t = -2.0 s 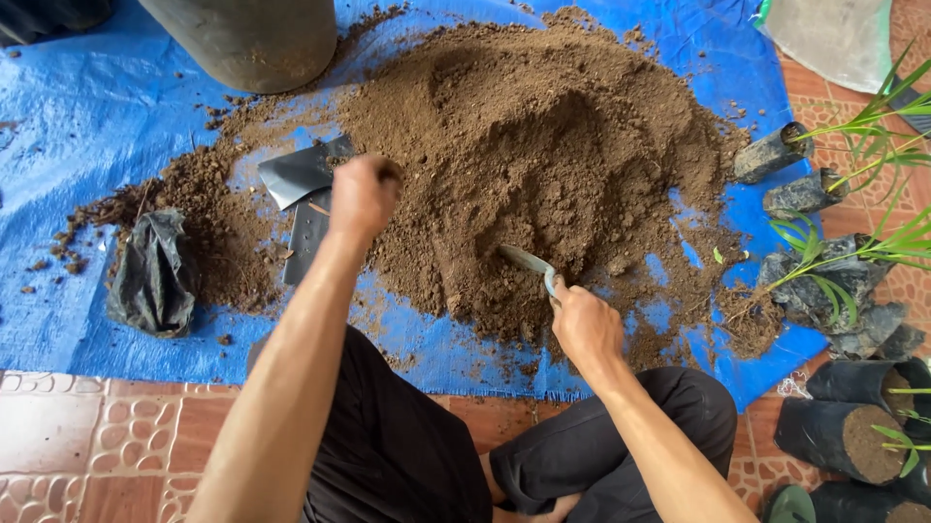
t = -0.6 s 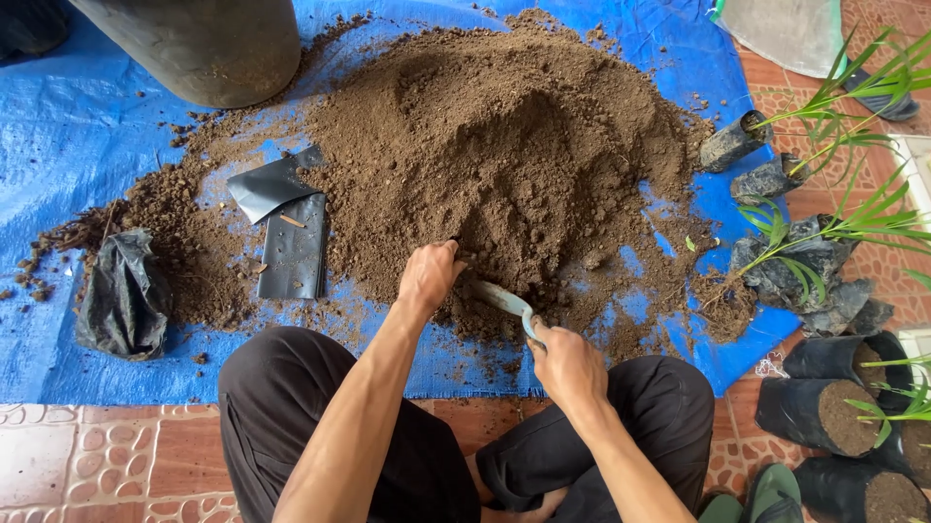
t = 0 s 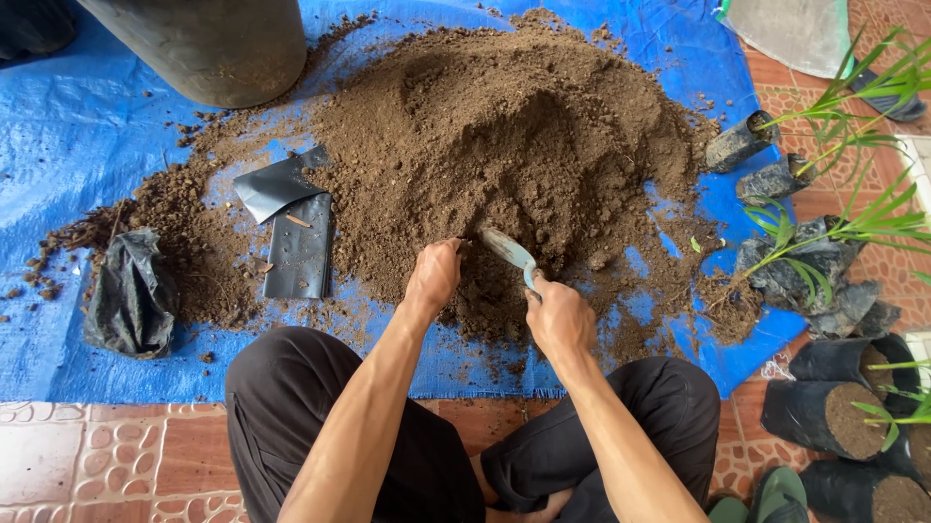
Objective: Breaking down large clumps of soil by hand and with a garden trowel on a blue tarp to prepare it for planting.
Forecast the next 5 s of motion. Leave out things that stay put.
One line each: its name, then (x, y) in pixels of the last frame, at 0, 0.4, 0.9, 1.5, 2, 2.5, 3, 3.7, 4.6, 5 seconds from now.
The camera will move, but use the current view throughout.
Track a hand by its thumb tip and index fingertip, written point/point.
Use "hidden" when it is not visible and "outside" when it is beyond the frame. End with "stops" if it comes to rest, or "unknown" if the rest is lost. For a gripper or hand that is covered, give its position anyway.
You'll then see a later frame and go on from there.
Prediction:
light blue garden trowel: (518, 257) (507, 331) (462, 340) (495, 299) (545, 184) (503, 148) (521, 224) (507, 268) (523, 243) (541, 359)
left hand: (459, 259)/(462, 251) (445, 248)/(446, 240) (439, 250)/(436, 243) (432, 241)/(417, 229) (489, 276)/(444, 242) (496, 282)/(462, 242) (427, 247)/(412, 234) (409, 258)/(398, 246) (443, 275)/(434, 245) (418, 252)/(397, 238)
right hand: (532, 293)/(538, 282) (529, 362)/(526, 353) (485, 351)/(484, 350) (519, 311)/(508, 308) (559, 221)/(559, 208) (518, 173)/(518, 177) (530, 236)/(533, 229) (534, 298)/(528, 284) (537, 270)/(536, 260) (567, 368)/(565, 361)

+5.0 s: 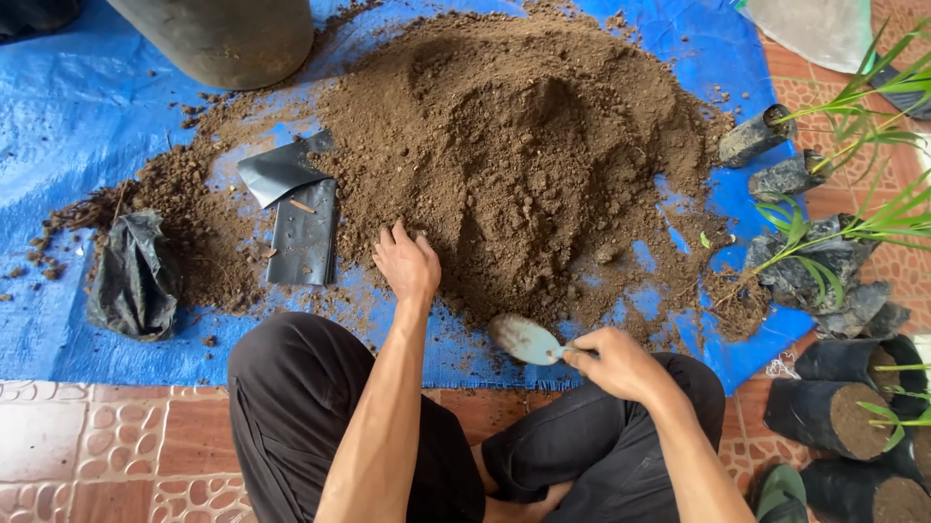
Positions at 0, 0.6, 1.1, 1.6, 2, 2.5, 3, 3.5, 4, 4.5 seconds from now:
light blue garden trowel: (543, 347) (487, 317) (469, 279) (495, 236) (509, 220) (503, 229) (548, 304) (531, 320) (524, 284) (525, 290)
left hand: (419, 239)/(398, 225) (403, 242)/(390, 237) (405, 244)/(393, 237) (427, 254)/(415, 240) (457, 234)/(459, 229) (478, 248)/(483, 251) (463, 249)/(457, 232) (476, 264)/(471, 239) (480, 258)/(470, 233) (484, 256)/(465, 228)
right hand: (568, 357)/(566, 349) (501, 327)/(504, 317) (477, 276)/(474, 284) (513, 239)/(506, 242) (531, 226)/(497, 245) (527, 227)/(493, 251) (579, 315)/(575, 320) (543, 335)/(546, 330) (515, 286)/(523, 286) (516, 289)/(525, 290)

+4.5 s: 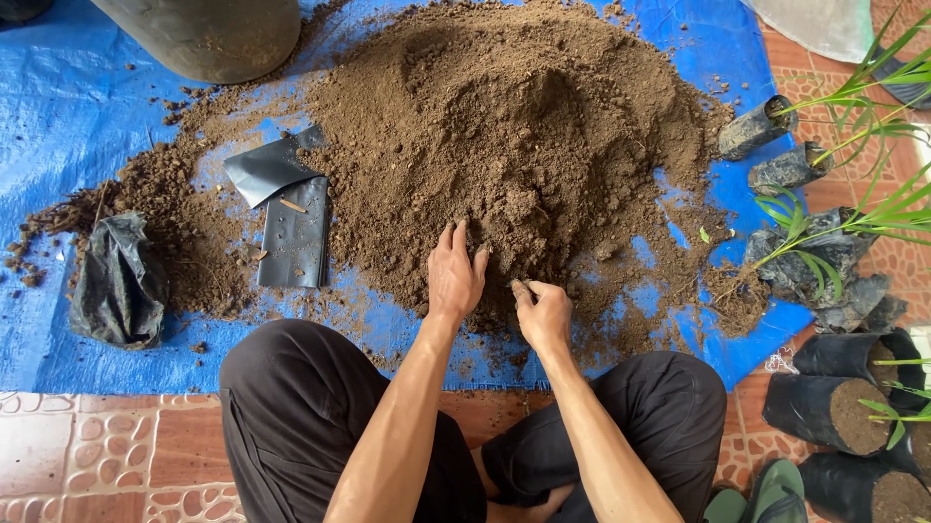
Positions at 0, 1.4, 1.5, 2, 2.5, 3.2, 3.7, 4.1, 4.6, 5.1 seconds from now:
light blue garden trowel: (524, 288) (603, 167) (609, 164) (565, 185) (616, 115) (563, 163) (554, 205) (555, 233) (549, 186) (546, 219)
left hand: (482, 253)/(462, 223) (463, 243)/(452, 215) (461, 243)/(452, 221) (448, 222)/(444, 219) (490, 252)/(462, 210) (499, 252)/(467, 209) (515, 251)/(478, 203) (500, 252)/(476, 211) stops
right hand: (515, 287)/(524, 288) (611, 192)/(612, 202) (610, 186)/(611, 197) (568, 217)/(574, 204) (635, 139)/(636, 143) (580, 164)/(578, 161) (574, 224)/(565, 213) (582, 259)/(574, 247) (563, 207)/(565, 195) (573, 241)/(561, 229)

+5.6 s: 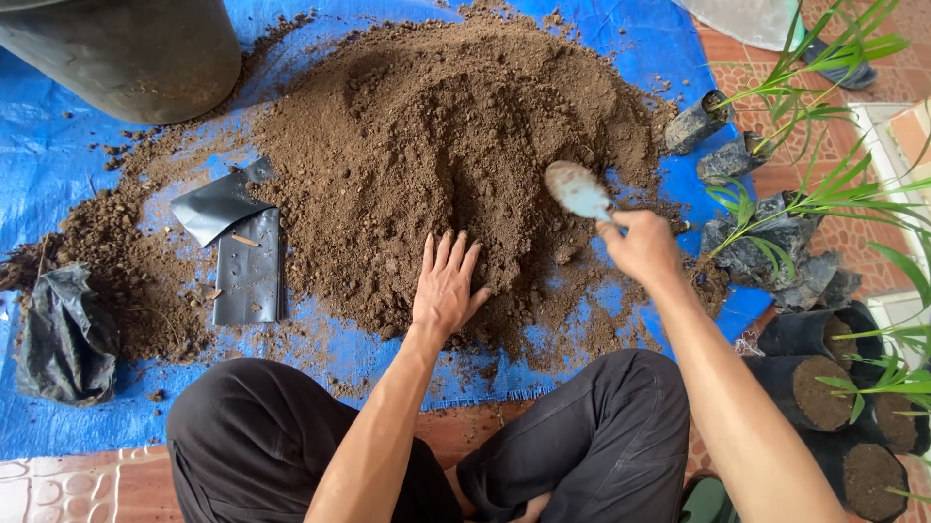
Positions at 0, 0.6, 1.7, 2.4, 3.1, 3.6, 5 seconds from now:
light blue garden trowel: (589, 202) (521, 218) (535, 233) (545, 225) (490, 210) (449, 211) (446, 233)
left hand: (488, 290)/(473, 248) (488, 293)/(470, 251) (489, 285)/(471, 249) (483, 286)/(468, 253) (468, 280)/(443, 246) (425, 266)/(383, 244) (360, 276)/(349, 265)
right hand: (606, 232)/(607, 223) (528, 237)/(528, 226) (549, 264)/(553, 263) (553, 258)/(557, 254) (512, 241)/(513, 231) (462, 242)/(464, 243) (463, 267)/(463, 250)

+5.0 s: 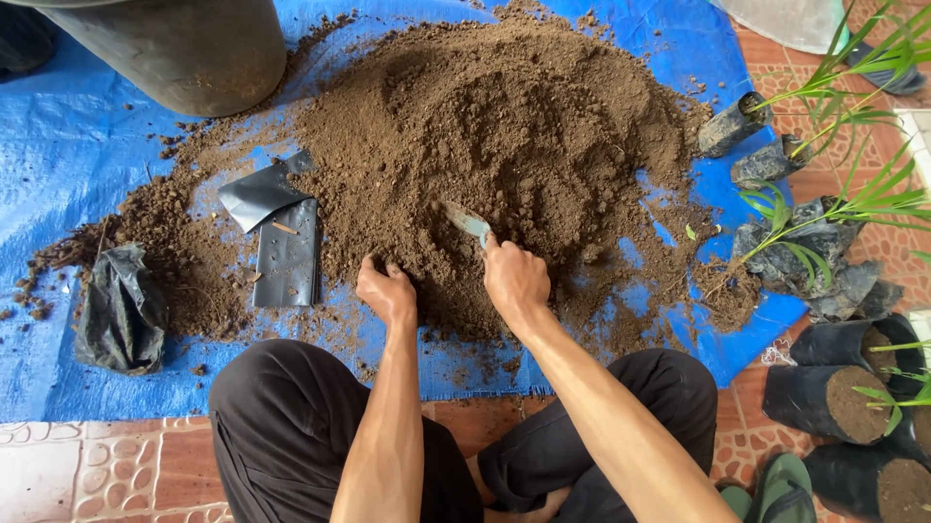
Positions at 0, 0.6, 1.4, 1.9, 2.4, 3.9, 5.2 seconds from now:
light blue garden trowel: (477, 228) (523, 266) (518, 270) (509, 258) (527, 211) (528, 261) (515, 255)
left hand: (392, 268)/(382, 257) (396, 268)/(375, 260) (394, 269)/(380, 265) (400, 270)/(380, 264) (393, 274)/(376, 263) (414, 255)/(407, 247) (428, 257)/(425, 241)
right hand: (493, 262)/(494, 245) (539, 300)/(539, 283) (538, 305)/(538, 290) (524, 291)/(525, 275) (536, 245)/(538, 237) (539, 302)/(547, 285) (527, 287)/(530, 278)

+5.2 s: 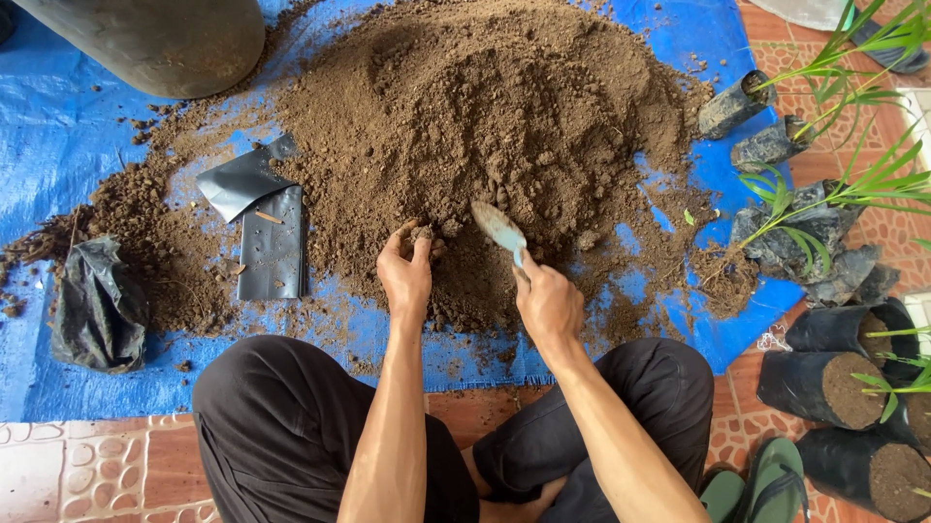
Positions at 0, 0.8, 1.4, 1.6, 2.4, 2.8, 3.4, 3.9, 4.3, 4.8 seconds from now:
light blue garden trowel: (511, 240) (560, 301) (543, 273) (533, 247) (527, 214) (532, 222) (518, 207) (530, 210) stops
small brown soil clump: (422, 237) (427, 239) (451, 232) (463, 234) (487, 250) (490, 251) (479, 250) (492, 255) (489, 244) (486, 244)
left hand: (420, 243)/(417, 226) (426, 248)/(421, 232) (449, 243)/(448, 234) (462, 242)/(467, 233) (482, 260)/(490, 258) (482, 259)/(493, 266) (480, 260)/(486, 263) (486, 262)/(493, 255) (485, 258)/(486, 239) (477, 256)/(490, 242)
right hand: (523, 273)/(525, 264) (566, 329)/(576, 319) (542, 302)/(558, 294) (528, 281)/(535, 290) (495, 242)/(511, 243) (502, 244)/(517, 248) (492, 251)/(509, 246) (496, 240)/(513, 236) (498, 238)/(518, 241) (495, 245)/(514, 244)

